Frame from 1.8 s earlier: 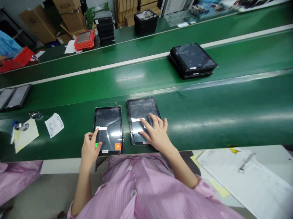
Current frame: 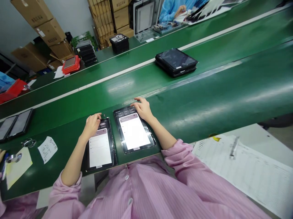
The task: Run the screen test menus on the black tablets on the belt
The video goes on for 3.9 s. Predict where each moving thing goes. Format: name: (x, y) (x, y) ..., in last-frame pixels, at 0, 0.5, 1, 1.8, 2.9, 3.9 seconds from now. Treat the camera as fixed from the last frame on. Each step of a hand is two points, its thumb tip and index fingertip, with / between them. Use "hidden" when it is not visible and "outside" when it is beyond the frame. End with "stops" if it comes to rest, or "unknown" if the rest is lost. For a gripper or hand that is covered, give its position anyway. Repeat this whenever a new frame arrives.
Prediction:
left hand: (100, 119)/(102, 118) (109, 114)/(109, 120) (111, 116)/(111, 114) (110, 118)/(110, 112) (98, 134)/(99, 125) (104, 139)/(108, 124)
right hand: (134, 104)/(131, 106) (133, 102)/(130, 103) (135, 101)/(133, 107) (135, 98)/(131, 104) (140, 112)/(135, 111) (138, 117)/(137, 113)

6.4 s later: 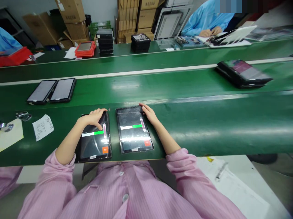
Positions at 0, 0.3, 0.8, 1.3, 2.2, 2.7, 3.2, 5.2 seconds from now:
black tablet: (94, 136) (94, 136) (94, 136) (94, 136) (98, 138) (98, 135) (99, 135) (81, 126)
black tablet: (134, 129) (134, 129) (134, 129) (134, 129) (133, 133) (132, 132) (132, 132) (100, 136)
left hand: (101, 129)/(107, 112) (101, 129)/(107, 111) (103, 131)/(108, 113) (104, 132)/(109, 113) (92, 163)/(78, 141) (91, 159)/(81, 150) (90, 143)/(91, 137) (81, 150)/(79, 131)
right hand: (142, 107)/(139, 105) (141, 106)/(136, 108) (139, 107)/(135, 109) (140, 107)/(135, 109) (141, 107)/(136, 110) (146, 119)/(137, 116) (131, 157)/(125, 146) (132, 139)/(124, 122)

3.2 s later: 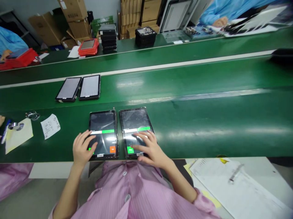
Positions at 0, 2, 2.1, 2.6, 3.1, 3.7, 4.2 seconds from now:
black tablet: (103, 134) (83, 127) (89, 128) (119, 132) (146, 135) (160, 93) (160, 93)
black tablet: (137, 131) (101, 139) (96, 139) (104, 133) (145, 111) (159, 78) (159, 78)
black tablet: (69, 88) (69, 88) (69, 88) (69, 88) (69, 88) (69, 88) (94, 81)
black tablet: (90, 86) (90, 86) (90, 86) (90, 86) (90, 86) (90, 86) (116, 76)
left hand: (96, 142)/(96, 136) (87, 150)/(84, 131) (81, 145)/(80, 131) (88, 131)/(92, 124) (133, 105)/(135, 100) (103, 102)/(100, 98) (93, 95)/(99, 93)
right hand: (137, 157)/(131, 146) (139, 140)/(130, 121) (125, 140)/(120, 121) (138, 149)/(135, 151) (153, 133)/(151, 134) (135, 98)/(138, 96) (131, 91)/(127, 91)

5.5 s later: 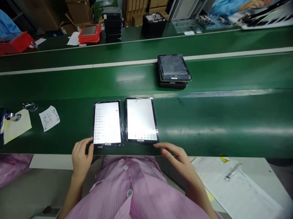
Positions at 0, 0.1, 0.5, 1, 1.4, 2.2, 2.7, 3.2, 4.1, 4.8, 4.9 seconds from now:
left hand: (92, 145)/(92, 140) (95, 140)/(92, 132) (106, 143)/(102, 130) (97, 139)/(93, 128) (97, 143)/(93, 127) (100, 138)/(97, 122) (98, 125)/(96, 112) (125, 114)/(126, 98) (113, 115)/(113, 106) (116, 100)/(120, 96) (114, 102)/(120, 93)
right hand: (160, 149)/(153, 147) (156, 147)/(150, 142) (152, 134)/(149, 127) (147, 136)/(144, 125) (144, 133)/(144, 122) (144, 131)/(144, 120) (139, 128)/(139, 118) (144, 100)/(141, 98) (152, 99)/(145, 101) (156, 98)/(148, 97) (157, 97)/(148, 97)

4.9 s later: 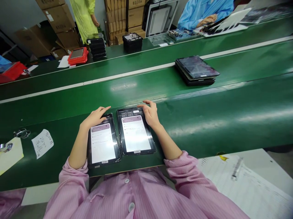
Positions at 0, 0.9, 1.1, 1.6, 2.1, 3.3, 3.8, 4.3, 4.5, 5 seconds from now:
left hand: (106, 116)/(110, 107) (110, 109)/(113, 114) (112, 111)/(117, 111) (112, 111)/(115, 112) (110, 115)/(113, 108) (103, 111)/(106, 110) (106, 135)/(108, 111) (107, 133)/(113, 119) (107, 133)/(113, 122) (107, 133)/(113, 123)
right hand: (144, 106)/(137, 106) (142, 105)/(140, 109) (145, 103)/(140, 108) (146, 102)/(137, 102) (147, 101)/(139, 105) (143, 106)/(143, 99) (138, 123)/(143, 108) (143, 120)/(145, 116) stops

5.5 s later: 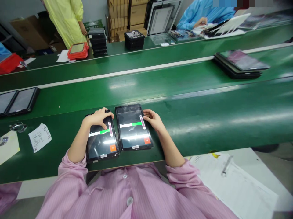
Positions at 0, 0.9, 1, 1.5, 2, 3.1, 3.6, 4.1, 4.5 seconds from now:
left hand: (106, 128)/(113, 119) (90, 133)/(87, 123) (89, 142)/(87, 130) (89, 152)/(87, 139) (89, 153)/(86, 142) (110, 147)/(105, 129) (82, 134)/(85, 128) (80, 104)/(89, 109) (79, 110)/(87, 112)

